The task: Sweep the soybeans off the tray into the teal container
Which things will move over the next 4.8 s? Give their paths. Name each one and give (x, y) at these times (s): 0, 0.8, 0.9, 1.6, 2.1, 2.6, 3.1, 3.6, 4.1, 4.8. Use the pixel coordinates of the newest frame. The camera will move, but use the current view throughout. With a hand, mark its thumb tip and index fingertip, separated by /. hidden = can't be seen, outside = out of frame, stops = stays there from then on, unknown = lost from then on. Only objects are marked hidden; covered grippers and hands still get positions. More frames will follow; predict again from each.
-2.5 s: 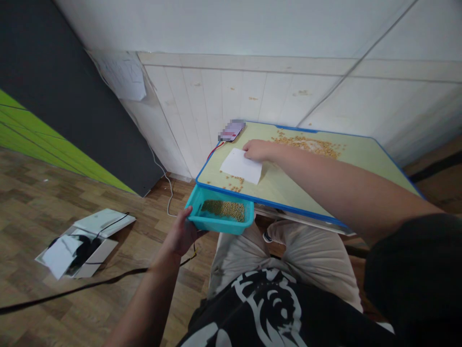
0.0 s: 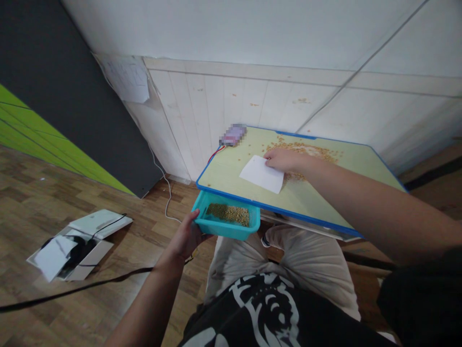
teal plastic container: (226, 216) (230, 216) (231, 216) (228, 216) (223, 215) (221, 214) (213, 211) (214, 212) (222, 218) (262, 228)
white paper card: (262, 174) (251, 184) (248, 186) (251, 153) (252, 155) (242, 162) (223, 165) (214, 177) (231, 192) (360, 203)
left hand: (201, 209)/(210, 208) (206, 210)/(215, 207) (205, 210)/(215, 208) (203, 210)/(212, 208) (199, 209)/(208, 208) (196, 208)/(205, 208) (188, 207)/(197, 205) (188, 207)/(198, 206) (198, 212)/(206, 211) (236, 221)/(241, 215)
right hand: (269, 165)/(262, 167) (256, 174)/(251, 178) (254, 175)/(248, 179) (260, 143)/(252, 144) (259, 148)/(256, 147) (246, 154)/(238, 154) (226, 154)/(219, 155) (219, 167)/(211, 167) (239, 182)/(232, 183) (371, 208)/(367, 201)

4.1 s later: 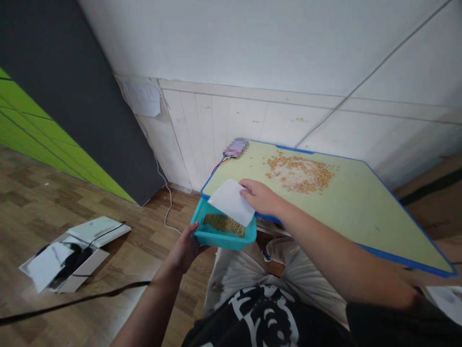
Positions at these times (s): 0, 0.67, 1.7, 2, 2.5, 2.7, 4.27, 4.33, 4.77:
teal plastic container: (224, 227) (262, 239) (288, 254) (296, 259) (303, 256) (303, 253) (305, 250) stops
white paper card: (233, 201) (356, 216) (324, 155) (325, 161) (330, 164) (332, 166) (331, 173) (330, 174) (327, 177)
left hand: (200, 221)/(208, 220) (238, 231)/(242, 225) unknown
right hand: (241, 192)/(234, 194) (367, 221)/(363, 214) (339, 154)/(327, 153) (339, 161)/(328, 161) (348, 166)/(337, 167) (350, 168)/(338, 169) (339, 178)/(334, 173) (338, 180)/(334, 174) (336, 188)/(330, 180)

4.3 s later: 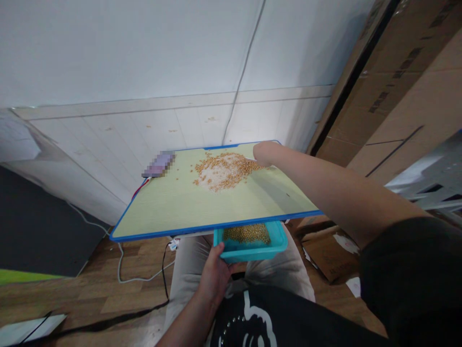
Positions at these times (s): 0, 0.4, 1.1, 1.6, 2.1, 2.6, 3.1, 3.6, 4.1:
white paper card: (252, 161) (249, 165) (246, 172) (247, 179) (273, 161) (273, 180) (263, 186) (260, 193) (260, 200)
right hand: (258, 164)/(255, 160) (257, 172)/(254, 166) (260, 179)/(259, 181) (259, 185)/(254, 185) (278, 157)/(276, 155) (277, 173)/(272, 176) (268, 178)/(265, 183) (262, 185)/(258, 191) (259, 193)/(258, 196)

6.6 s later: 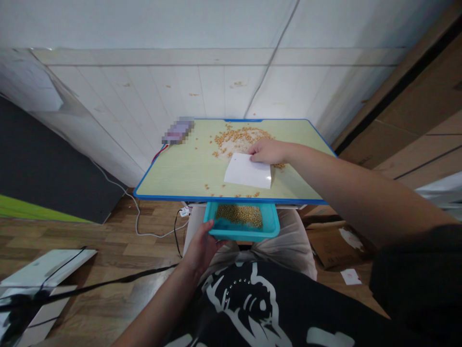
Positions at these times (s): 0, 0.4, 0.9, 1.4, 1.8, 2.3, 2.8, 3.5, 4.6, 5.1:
teal plastic container: (241, 219) (242, 219) (243, 220) (243, 220) (235, 220) (221, 217) (222, 218) (228, 219) (246, 222) (249, 220)
white paper card: (248, 171) (247, 177) (249, 181) (251, 178) (233, 164) (223, 172) (224, 180) (259, 144) (289, 153) (283, 162)
left hand: (215, 218)/(220, 209) (216, 218)/(222, 211) (217, 219)/(222, 209) (217, 219)/(223, 210) (208, 222)/(214, 213) (193, 221)/(202, 214) (192, 222)/(201, 213) (201, 220)/(208, 212) (221, 219)/(225, 209) (224, 218)/(228, 211)
right hand: (253, 163)/(250, 167) (250, 170)/(245, 175) (251, 174)/(247, 178) (253, 170)/(252, 174) (241, 156)/(239, 160) (228, 161)/(223, 166) (227, 170)/(224, 176) (266, 135)/(260, 139) (294, 149)/(288, 151) (289, 156)/(283, 160)

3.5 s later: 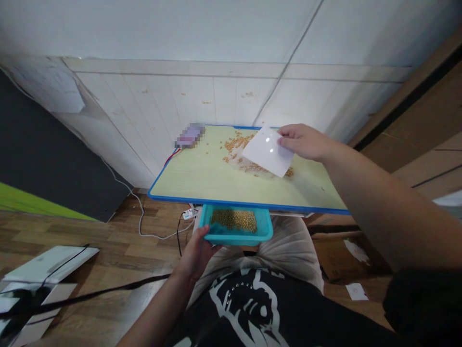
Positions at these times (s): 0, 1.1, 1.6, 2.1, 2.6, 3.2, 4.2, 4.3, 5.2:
teal plastic container: (236, 224) (254, 227) (256, 226) (259, 226) (259, 226) (255, 227) (254, 227) (254, 227) (258, 229)
white paper card: (269, 151) (296, 161) (290, 170) (289, 173) (303, 169) (304, 182) (311, 169) (309, 168) (287, 179)
left hand: (210, 223)/(216, 216) (229, 223)/(233, 214) (232, 223)/(235, 216) (233, 223)/(237, 216) (233, 223)/(237, 216) (230, 224)/(235, 217) (229, 223)/(231, 214) (230, 223)/(232, 214) (229, 224)/(235, 217)
right hand: (277, 144)/(270, 147) (301, 158)/(295, 160) (296, 165)/(290, 168) (295, 169)/(291, 172) (310, 167)/(309, 168) (310, 179)/(309, 181) (320, 164)/(317, 167) (318, 163)/(315, 166) (291, 173)/(287, 175)

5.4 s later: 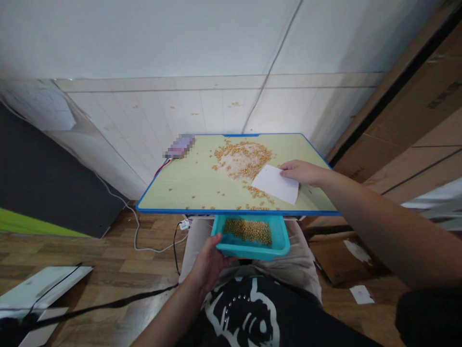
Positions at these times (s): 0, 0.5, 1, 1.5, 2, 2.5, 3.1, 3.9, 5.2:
teal plastic container: (250, 235) (250, 235) (250, 234) (250, 234) (246, 234) (241, 233) (241, 233) (236, 234) (210, 231)
white paper card: (276, 183) (274, 188) (273, 195) (272, 200) (276, 174) (263, 177) (255, 189) (248, 180) (226, 195)
left hand: (222, 232)/(228, 225) (222, 231)/(230, 224) (223, 231)/(230, 225) (223, 231)/(230, 224) (219, 232)/(226, 224) (215, 232)/(223, 224) (215, 231)/(220, 221) (208, 234)/(216, 225) (181, 236)/(191, 228)
right hand: (279, 177)/(276, 181) (274, 182)/(274, 185) (271, 187)/(273, 191) (271, 192)/(273, 195) (277, 168)/(279, 171) (267, 169)/(266, 173) (256, 182)/(257, 185) (251, 173)/(251, 177) (227, 184)/(229, 190)

